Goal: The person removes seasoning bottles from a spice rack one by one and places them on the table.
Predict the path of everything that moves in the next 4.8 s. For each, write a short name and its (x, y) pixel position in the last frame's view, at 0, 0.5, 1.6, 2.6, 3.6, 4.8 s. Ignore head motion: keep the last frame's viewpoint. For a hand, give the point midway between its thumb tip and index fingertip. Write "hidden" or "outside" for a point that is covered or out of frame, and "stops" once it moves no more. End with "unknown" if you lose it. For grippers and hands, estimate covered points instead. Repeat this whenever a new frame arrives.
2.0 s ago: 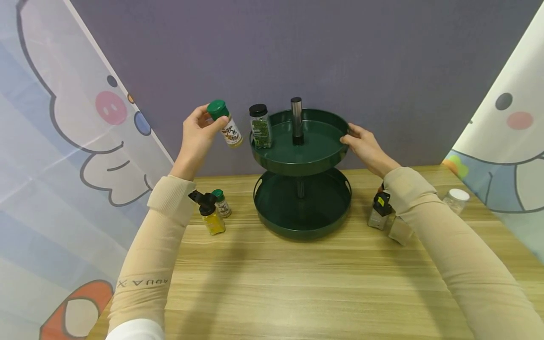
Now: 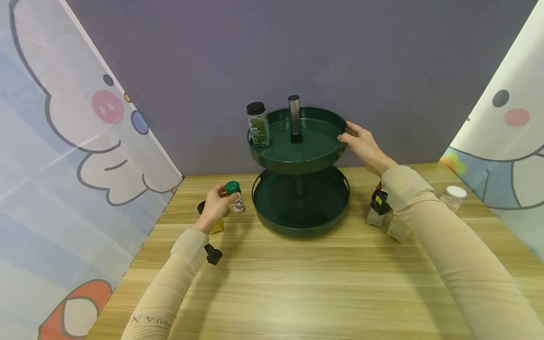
green-capped seasoning bottle with white label: (235, 196) (234, 202) (234, 210) stops
left hand: (232, 189) (230, 196) (229, 203) (228, 200) (230, 163) (246, 110)

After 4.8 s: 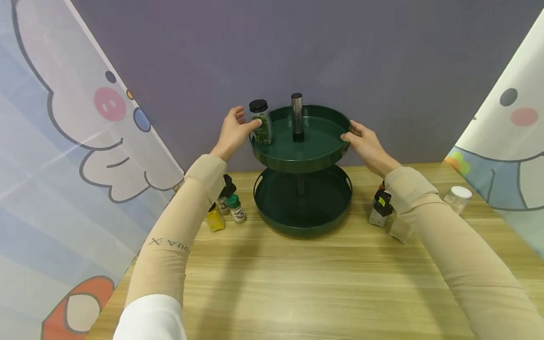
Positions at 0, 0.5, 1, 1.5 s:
left hand: (248, 108) (256, 111) stops

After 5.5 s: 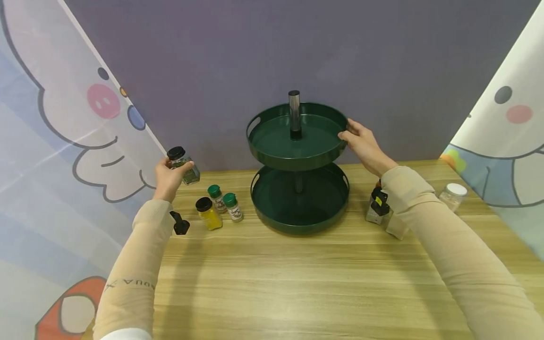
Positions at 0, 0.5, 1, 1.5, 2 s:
black-lidded jar of green herbs: hidden (187, 182) (194, 189) (197, 197) (197, 199)

